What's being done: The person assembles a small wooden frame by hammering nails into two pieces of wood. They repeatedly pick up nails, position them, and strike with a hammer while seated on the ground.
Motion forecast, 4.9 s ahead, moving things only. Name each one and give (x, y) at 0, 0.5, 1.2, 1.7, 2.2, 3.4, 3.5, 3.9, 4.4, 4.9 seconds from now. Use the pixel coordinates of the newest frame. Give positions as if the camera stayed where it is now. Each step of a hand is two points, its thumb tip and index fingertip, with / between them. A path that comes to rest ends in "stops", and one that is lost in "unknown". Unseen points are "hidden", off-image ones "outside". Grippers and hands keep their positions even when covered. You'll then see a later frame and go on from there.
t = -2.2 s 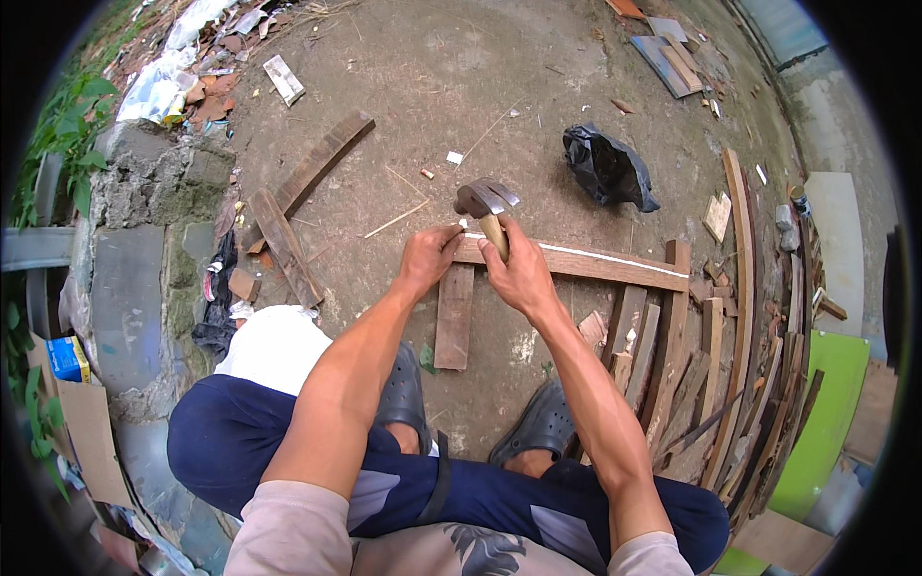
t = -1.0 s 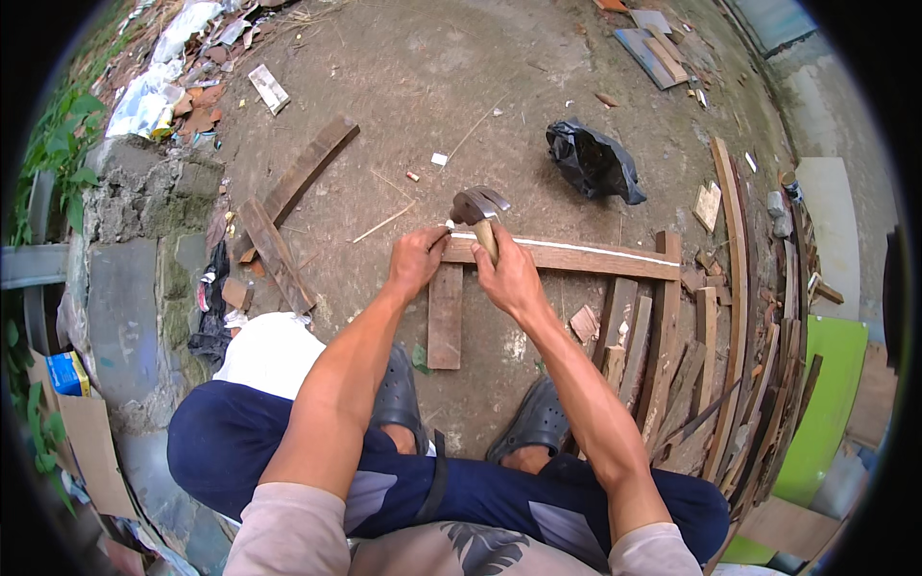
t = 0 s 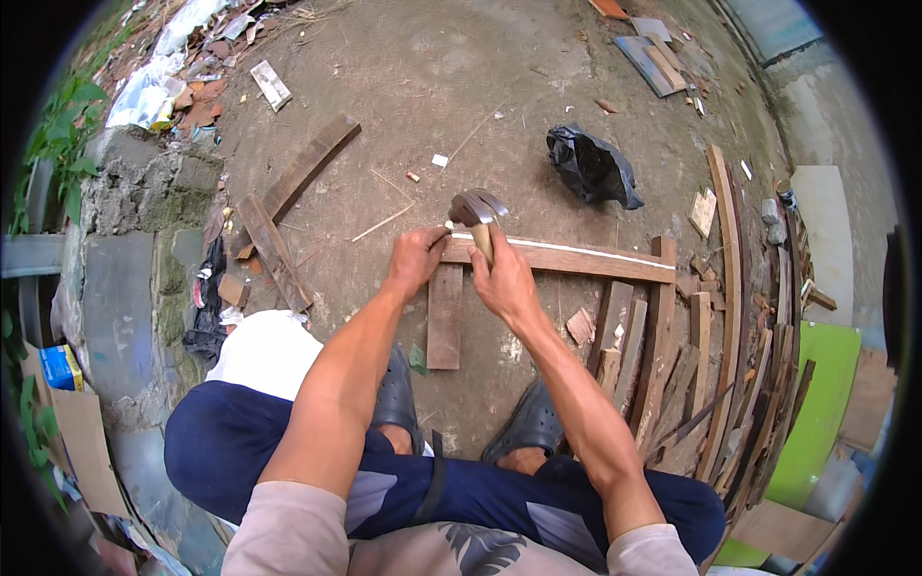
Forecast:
claw hammer with wooden handle: (480, 222) (526, 226) (541, 252) (545, 249) (501, 263) (485, 275) (491, 268) (496, 286) (509, 275) (526, 310)
L-shaped wooden frame of two planks: (547, 258) (550, 259) (564, 268) (553, 265) (536, 261) (542, 273) stops
left hand: (448, 237)/(448, 229) (453, 266)/(417, 225) (470, 291)/(428, 247) (476, 323)/(431, 286) (481, 333)/(436, 288) (484, 347)/(438, 305) stops
right hand: (474, 250)/(490, 232) (509, 249)/(531, 241) (545, 267)/(558, 252) (526, 265)/(540, 245) (484, 279)/(492, 265) (479, 295)/(492, 274) (484, 292)/(500, 268) (486, 305)/(499, 282) (492, 296)/(507, 272) (489, 309)/(492, 297)

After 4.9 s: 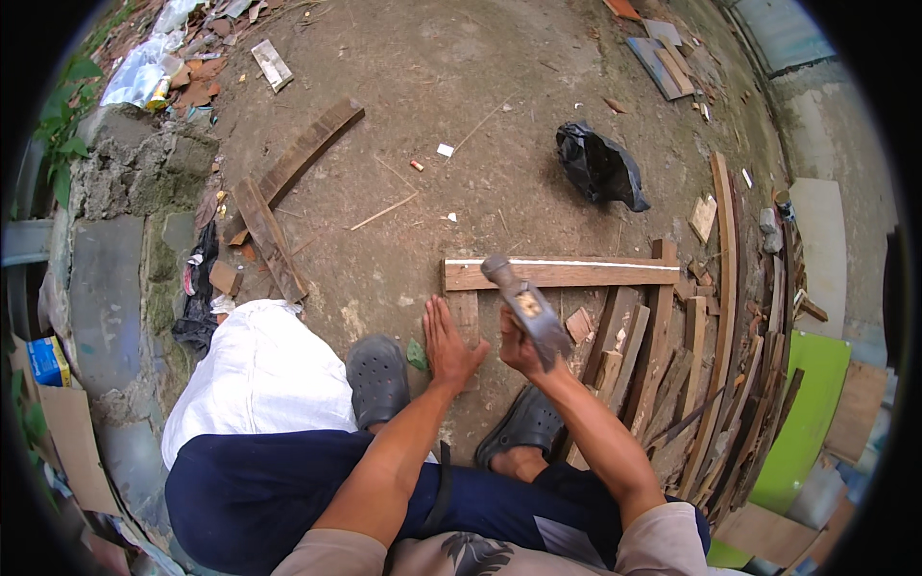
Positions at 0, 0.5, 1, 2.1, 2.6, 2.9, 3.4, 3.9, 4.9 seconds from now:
claw hammer with wooden handle: (529, 310) (517, 261) (511, 268) (528, 267) (501, 276) (563, 301) (519, 255) (496, 261) (497, 274)
right hand: (491, 308)/(495, 296) (497, 285)/(506, 267) (493, 291)/(506, 269) (495, 287)/(502, 275) (490, 294)/(498, 281) (507, 300)/(508, 292) (497, 276)/(503, 265) (488, 282)/(503, 272) (484, 293)/(500, 280)

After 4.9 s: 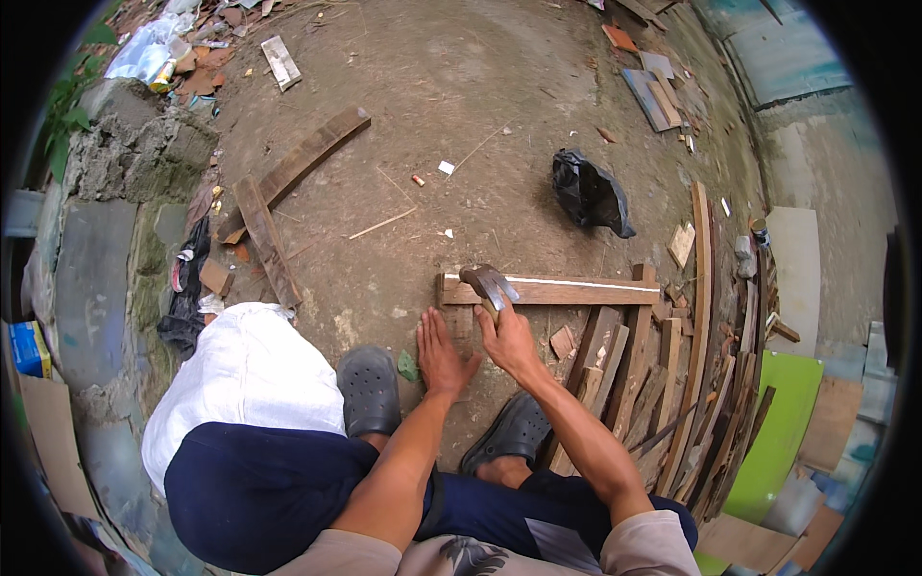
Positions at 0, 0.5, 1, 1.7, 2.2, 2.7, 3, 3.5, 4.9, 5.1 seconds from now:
claw hammer with wooden handle: (490, 291) (484, 300) (529, 261) (497, 268) (498, 294) (548, 306) (490, 300) (492, 309) (606, 295) (500, 285)
right hand: (477, 308)/(492, 296) (481, 310)/(488, 300) (500, 285)/(505, 292) (485, 292)/(498, 288) (490, 313)/(497, 310) (499, 316)/(507, 314) (487, 325)/(495, 326) (494, 326)/(503, 332) (524, 285)/(529, 300) (496, 324)/(501, 328)

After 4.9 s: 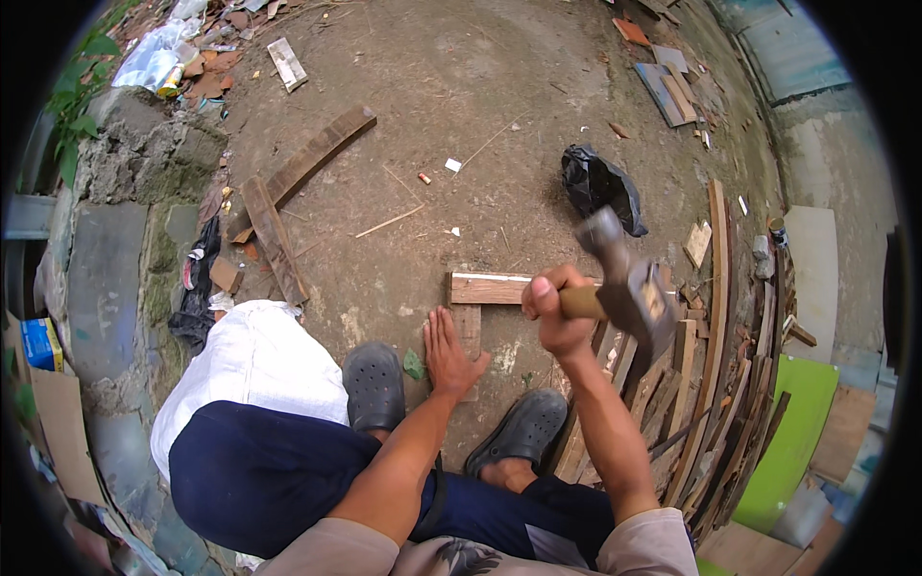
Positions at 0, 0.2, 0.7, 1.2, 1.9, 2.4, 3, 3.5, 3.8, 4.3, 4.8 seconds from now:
claw hammer with wooden handle: (612, 295) (508, 283) (538, 275) (499, 296) (501, 298) (500, 301) (556, 278) (547, 312) (559, 277) (517, 304) (503, 306)
right hand: (528, 284)/(533, 300) (503, 323)/(509, 327) (497, 297)/(504, 299) (497, 317)/(503, 321) (494, 323)/(500, 327) (500, 321)/(506, 319) (507, 292)/(510, 299) (505, 304)/(509, 309) (519, 284)/(521, 294) (501, 316)/(505, 320) (495, 332)/(501, 331)

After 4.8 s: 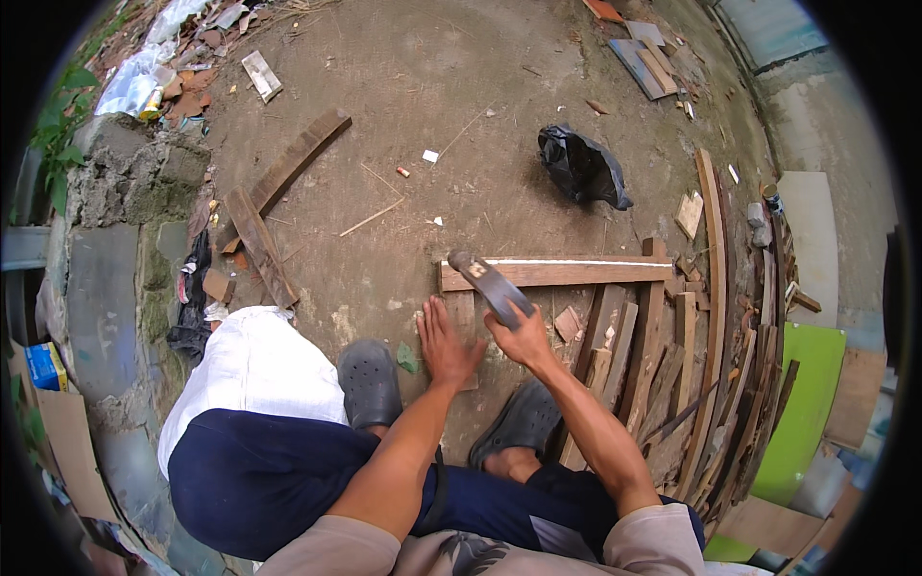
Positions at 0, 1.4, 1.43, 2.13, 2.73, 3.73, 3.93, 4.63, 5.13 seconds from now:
claw hammer with wooden handle: (493, 291) (545, 349) (547, 351) (520, 355) stops
L-shaped wooden frame of two planks: (545, 272) (553, 279) (557, 278) (562, 270) (551, 174) (533, 225) (533, 237) (532, 229) (534, 199)
right hand: (489, 320)/(495, 318) (580, 337)/(575, 328) (577, 342)/(572, 333) (567, 284)/(576, 252) (552, 194)/(573, 162) (597, 233)/(597, 209) (613, 250)/(605, 230) (614, 240)/(598, 224) (604, 232)/(596, 202)

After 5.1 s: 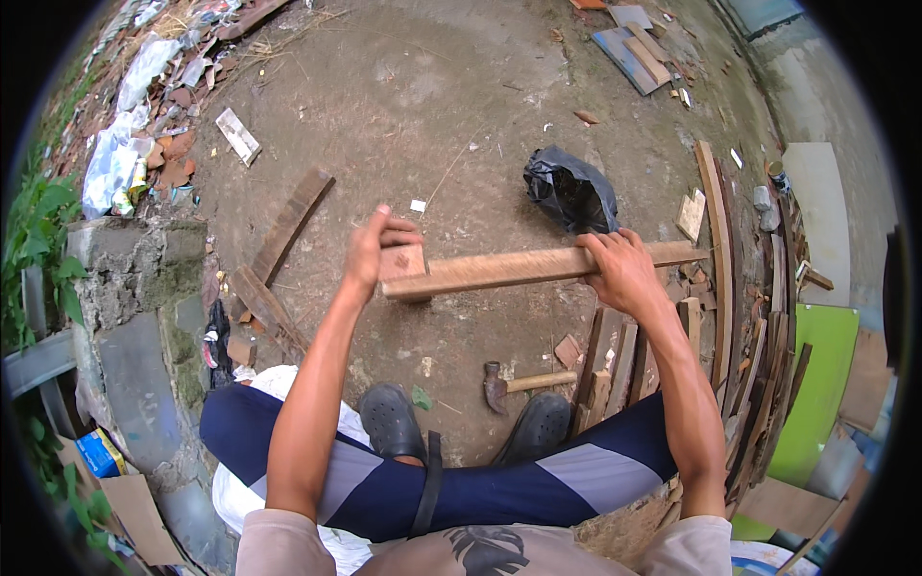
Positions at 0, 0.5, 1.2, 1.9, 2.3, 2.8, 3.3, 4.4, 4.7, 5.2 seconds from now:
L-shaped wooden frame of two planks: (514, 268) (535, 221) (541, 196) (533, 199) (537, 216) (531, 236) (531, 245) (530, 275) (523, 269) (527, 267)
left hand: (378, 205)/(411, 228) (422, 218)/(375, 176) (409, 210)/(354, 160) (400, 184)/(368, 156) (403, 158)/(386, 187) (413, 185)/(390, 211) (419, 198)/(403, 222) (433, 229)/(444, 237) (385, 191)/(438, 213) (390, 199)/(438, 218)
right hand: (592, 275)/(583, 246) (588, 237)/(582, 202) (577, 231)/(580, 171) (579, 210)/(571, 174) (584, 220)/(574, 198) (591, 241)/(576, 221) (592, 249)/(581, 229) (600, 280)/(593, 245) (606, 262)/(596, 229) (612, 251)/(601, 222)

